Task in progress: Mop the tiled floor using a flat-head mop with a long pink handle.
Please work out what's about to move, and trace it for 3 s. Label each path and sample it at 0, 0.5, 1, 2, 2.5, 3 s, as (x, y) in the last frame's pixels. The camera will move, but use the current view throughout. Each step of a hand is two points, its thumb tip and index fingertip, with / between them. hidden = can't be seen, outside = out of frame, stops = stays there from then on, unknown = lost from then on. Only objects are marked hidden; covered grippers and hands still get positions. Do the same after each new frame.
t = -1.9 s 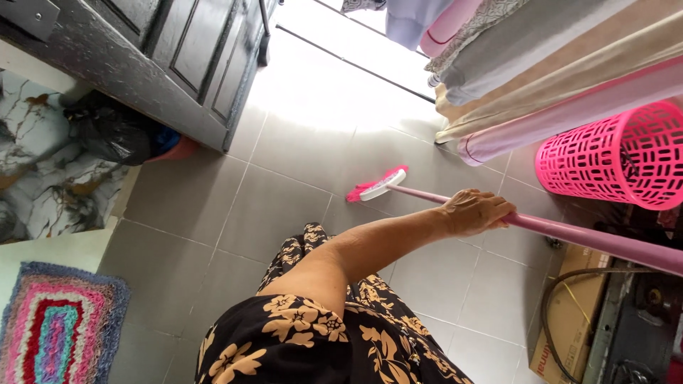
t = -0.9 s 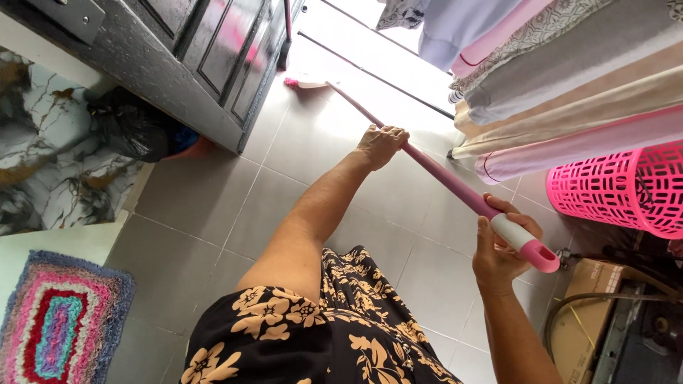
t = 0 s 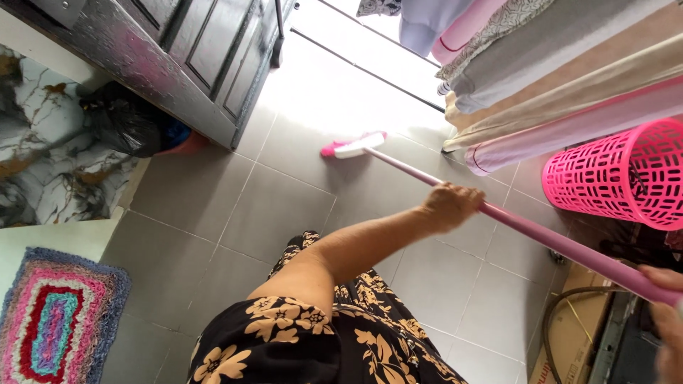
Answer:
pink-handled flat-head mop: (487, 209) (502, 236) (377, 205) (473, 216) (447, 233) (325, 196)
left hand: (476, 209)/(475, 195) (495, 244)/(496, 227) (379, 206)/(372, 195) (467, 221)/(461, 213) (439, 243)/(438, 232) (333, 190)/(327, 182)

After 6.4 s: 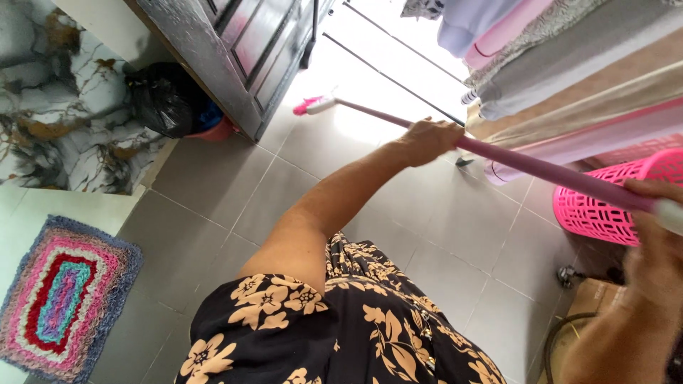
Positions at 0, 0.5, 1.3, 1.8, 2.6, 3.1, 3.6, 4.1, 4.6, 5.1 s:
pink-handled flat-head mop: (467, 143) (406, 127) (520, 208) (451, 179) (468, 197) (534, 237) (445, 192) (417, 175) (520, 220) (481, 179)
left hand: (456, 148)/(458, 142) (401, 128)/(401, 130) (510, 212)/(513, 205) (432, 186)/(429, 177) (450, 203)/(445, 197) (524, 241)/(530, 232) (435, 198)/(433, 189) (406, 183)/(403, 174) (509, 223)/(511, 214) (465, 187)/(466, 179)

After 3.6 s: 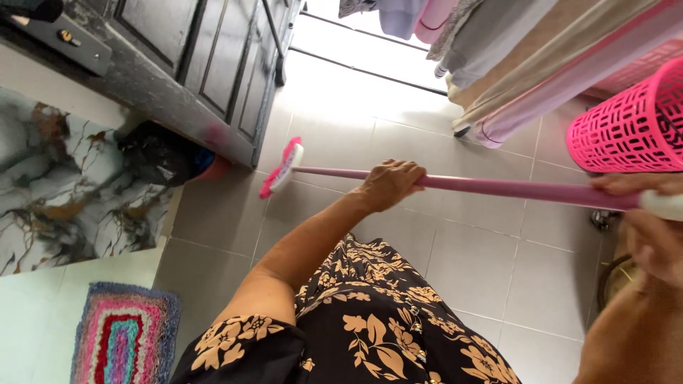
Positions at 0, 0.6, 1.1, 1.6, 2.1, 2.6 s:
pink-handled flat-head mop: (430, 181) (398, 170) (520, 189) (462, 161) (388, 127) (456, 163)
left hand: (425, 187)/(421, 178) (396, 176)/(392, 168) (508, 194)/(509, 184) (454, 167)/(454, 159) (381, 127)/(383, 127) (451, 167)/(446, 163)
right hand: (621, 211)/(625, 201) (532, 190)/(550, 170) unknown

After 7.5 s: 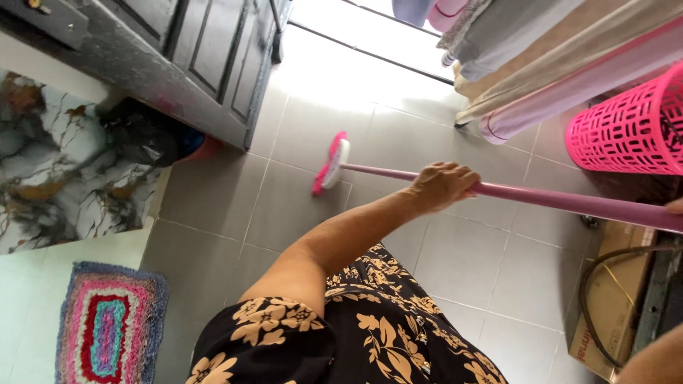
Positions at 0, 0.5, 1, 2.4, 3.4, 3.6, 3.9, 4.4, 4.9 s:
pink-handled flat-head mop: (483, 189) (535, 216) (408, 145) (475, 173) (463, 166) (498, 198) (513, 205) (523, 196) (619, 233)
left hand: (478, 192)/(472, 181) (522, 225)/(525, 207) (403, 153)/(401, 140) (463, 179)/(466, 169) (453, 167)/(452, 162) (487, 197)/(487, 191) (501, 206)/(502, 199) (499, 197)/(501, 189) (591, 238)/(595, 220)

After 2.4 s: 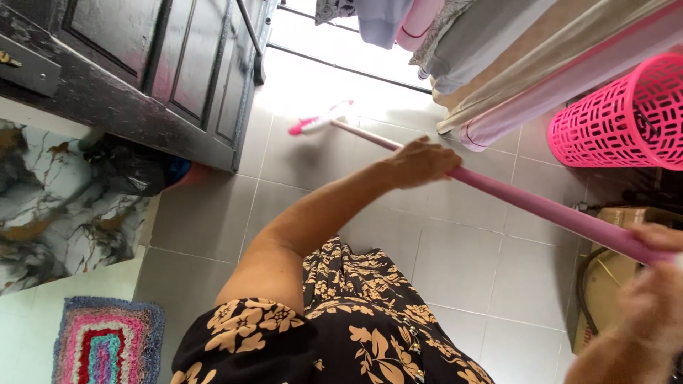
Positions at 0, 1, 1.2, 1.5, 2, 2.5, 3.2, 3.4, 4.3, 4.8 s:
pink-handled flat-head mop: (461, 174) (448, 168) (486, 197) (501, 203) (508, 196) (606, 228) (528, 202) (528, 215) (565, 249) (558, 258)
left hand: (451, 179)/(453, 169) (440, 167)/(440, 162) (476, 196)/(476, 190) (490, 204)/(491, 197) (487, 196)/(488, 188) (580, 232)/(583, 214) (545, 204)/(539, 192) (547, 212)/(543, 200) outside (616, 254)/(632, 225)
right hand: (631, 253)/(639, 245) (591, 224)/(619, 216) (649, 257)/(644, 251) outside outside outside (575, 216)/(614, 169) (539, 245)/(567, 219) (526, 251)/(531, 251) (523, 254)/(537, 249)

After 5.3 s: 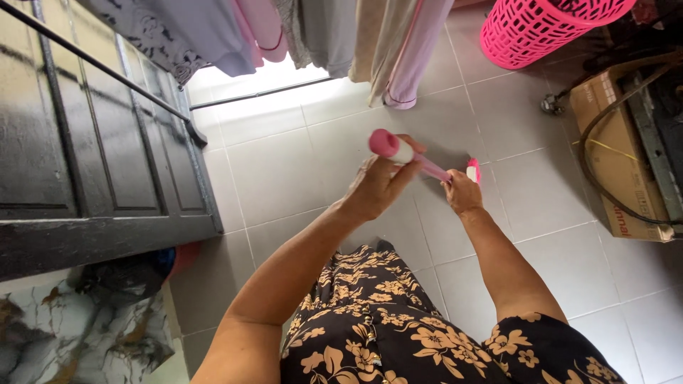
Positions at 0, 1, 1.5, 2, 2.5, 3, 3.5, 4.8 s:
pink-handled flat-head mop: (440, 174) (334, 187) (453, 174) (452, 182) (359, 180) (378, 185) (456, 177) (319, 165)
left hand: (419, 164)/(419, 151) (212, 238)/(189, 223) (385, 195)/(388, 177) (384, 200)/(387, 184) (247, 222)/(241, 199) (258, 235)/(255, 213) (385, 188)/(388, 171) (203, 216)/(187, 195)
right hand: (441, 182)/(446, 176) (337, 184)/(337, 180) (448, 180)/(444, 171) (442, 190)/(446, 183) (359, 182)/(358, 171) (381, 187)/(377, 177) (451, 188)/(450, 177) (324, 165)/(322, 162)

